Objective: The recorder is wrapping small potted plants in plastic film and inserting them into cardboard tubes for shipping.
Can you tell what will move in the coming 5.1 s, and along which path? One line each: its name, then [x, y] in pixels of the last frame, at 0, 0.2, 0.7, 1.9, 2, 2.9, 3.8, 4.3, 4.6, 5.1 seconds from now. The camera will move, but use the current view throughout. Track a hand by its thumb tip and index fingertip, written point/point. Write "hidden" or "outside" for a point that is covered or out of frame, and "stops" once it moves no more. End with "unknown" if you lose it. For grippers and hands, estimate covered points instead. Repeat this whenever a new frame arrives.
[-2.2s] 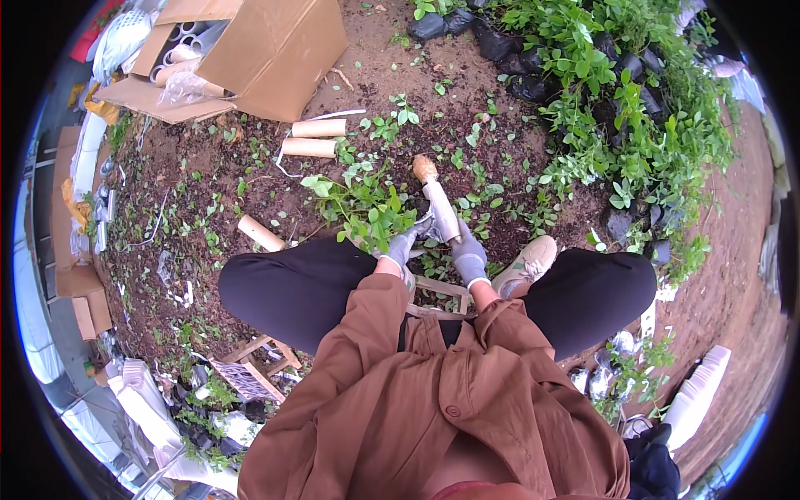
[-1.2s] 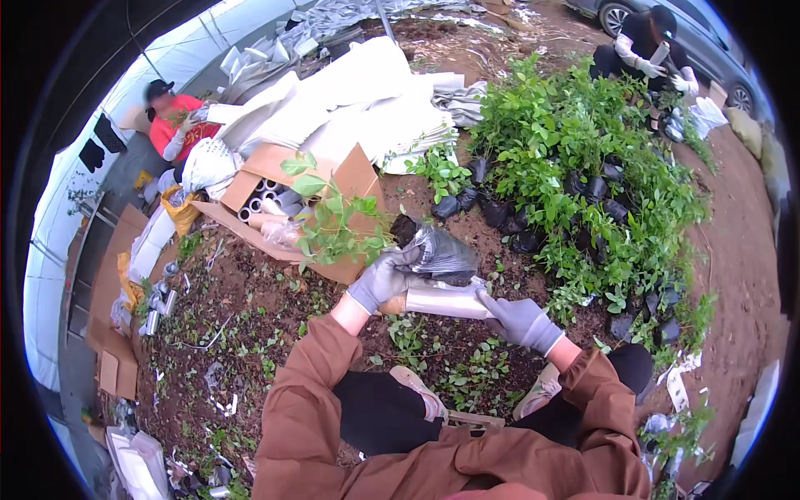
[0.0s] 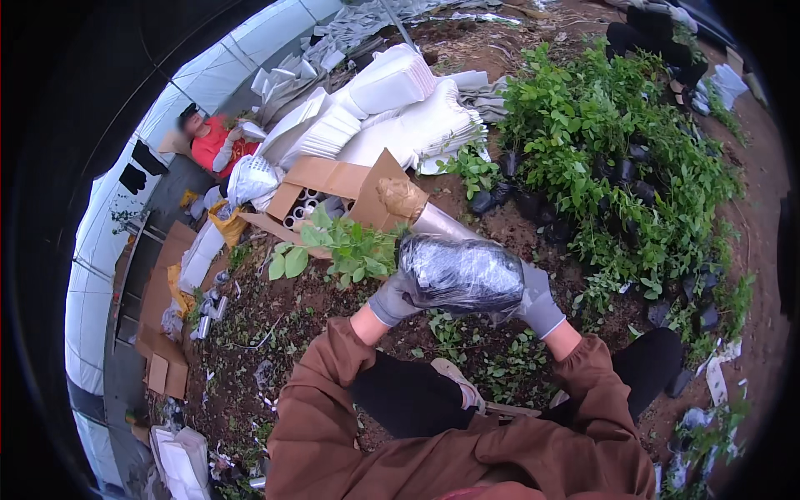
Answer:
leafy seedling in black pot: [425, 265] [430, 220] [456, 268] [466, 255] [462, 251] [459, 246] [463, 259] [484, 265] [459, 261] [486, 285]
plastic film roll on wooden handle: [440, 225] [457, 291] [480, 227] [517, 229] [523, 228] [494, 228] [486, 248] [464, 233] [477, 249] [507, 257]
left hand: [427, 282]/[444, 258] [434, 234]/[450, 229] [448, 296]/[460, 281] [463, 286]/[461, 274] [453, 293]/[461, 275] [477, 277]/[458, 262] [493, 282]/[462, 265] [476, 276]/[478, 265] [477, 279]/[452, 266] [496, 328]/[474, 297]
right hand: [502, 277]/[496, 257] [500, 314]/[496, 286] [499, 294]/[488, 272] [519, 276]/[537, 250] [523, 275]/[537, 252] [512, 272]/[525, 237] [506, 288]/[515, 252] [506, 291]/[510, 258] [492, 291]/[508, 260] [516, 265]/[509, 276]

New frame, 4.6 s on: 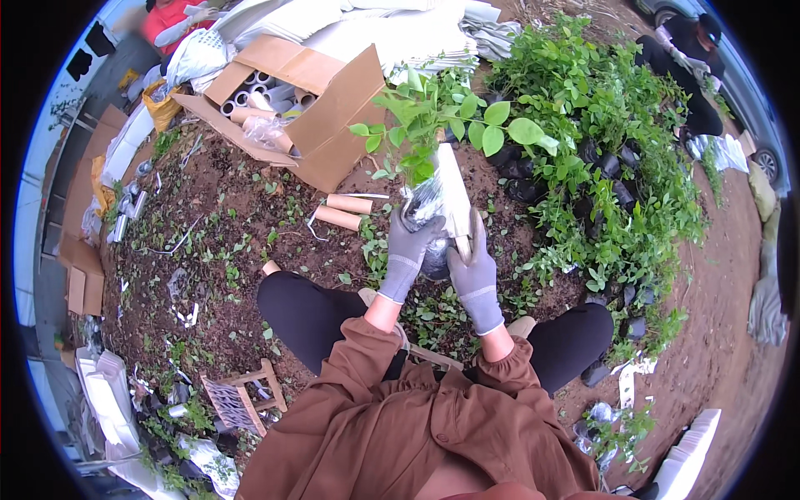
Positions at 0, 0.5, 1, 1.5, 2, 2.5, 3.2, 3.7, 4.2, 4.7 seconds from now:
leafy seedling in black pot: [426, 196] [451, 232] [418, 292] [327, 264] [434, 256] [433, 260] [431, 262] [431, 247] [483, 255] [434, 223]
plastic film roll on wooden handle: [452, 190] [483, 208] [567, 176] [649, 215] [475, 259] [470, 269] [457, 274] [473, 252] [476, 211] [475, 200]
left hand: [444, 224]/[415, 199] [451, 283]/[435, 242] [412, 328]/[400, 278] [345, 307]/[319, 265] [448, 265]/[431, 255] [466, 285]/[459, 286] [429, 285]/[416, 278] [438, 259]/[427, 257] [462, 249]/[469, 253] [446, 228]/[430, 216]
right hand: [458, 242]/[483, 213] [490, 221]/[478, 230] [561, 183]/[556, 199] [638, 205]/[625, 217] [490, 283]/[475, 293] [475, 292]/[479, 289] [457, 298]/[472, 293] [479, 272]/[472, 276] [489, 260]/[492, 242] [478, 237]/[488, 222]

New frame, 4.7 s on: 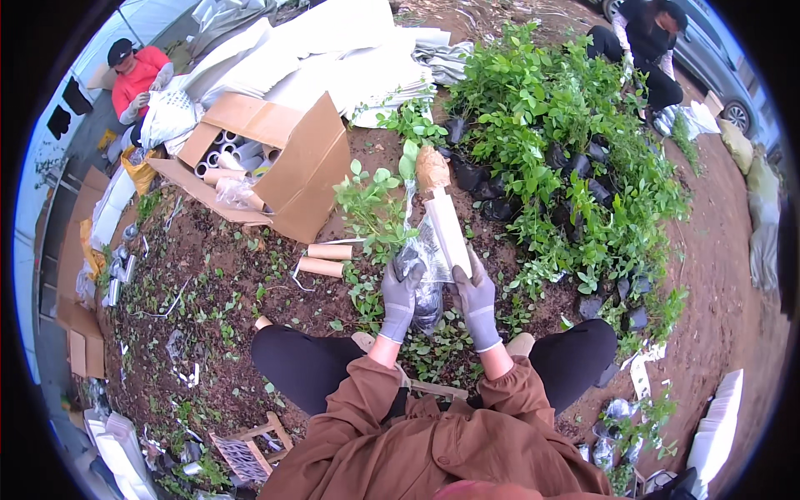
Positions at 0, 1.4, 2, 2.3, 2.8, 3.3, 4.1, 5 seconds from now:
leafy seedling in black pot: [410, 260] [421, 325] [235, 322] [383, 254] [608, 308] outside hidden hidden
plastic film roll on wooden handle: [446, 231] [550, 184] [516, 241] [461, 314] [437, 335] stops
left hand: [423, 263]/[406, 253] [415, 366]/[389, 336] [235, 339]/[247, 313] [385, 267]/[369, 248] [480, 304]/[530, 257] [365, 273]/[366, 268] [367, 309]/[371, 296] [391, 325]/[392, 312]
right hand: [455, 266]/[464, 249] [542, 195]/[536, 207] [511, 261]/[525, 260] [456, 325]/[473, 320] [553, 331]/[595, 307] outside [542, 415]/[548, 419] [591, 316]/[588, 310]

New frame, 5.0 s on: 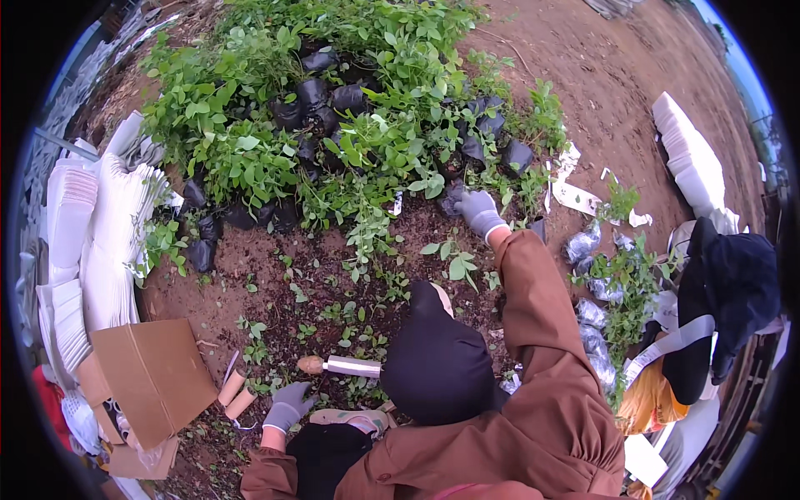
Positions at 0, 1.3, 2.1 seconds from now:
loose leafy sprig: [455, 260] [207, 349] [244, 314]
crumpled black nursery pot: [452, 200] [452, 198] [421, 265]
left hand: [316, 399]/[307, 385] [310, 326]/[298, 327] [331, 320]/[306, 315]
right hand: [466, 204]/[457, 201] [460, 202]/[466, 204] [424, 262]/[432, 252]

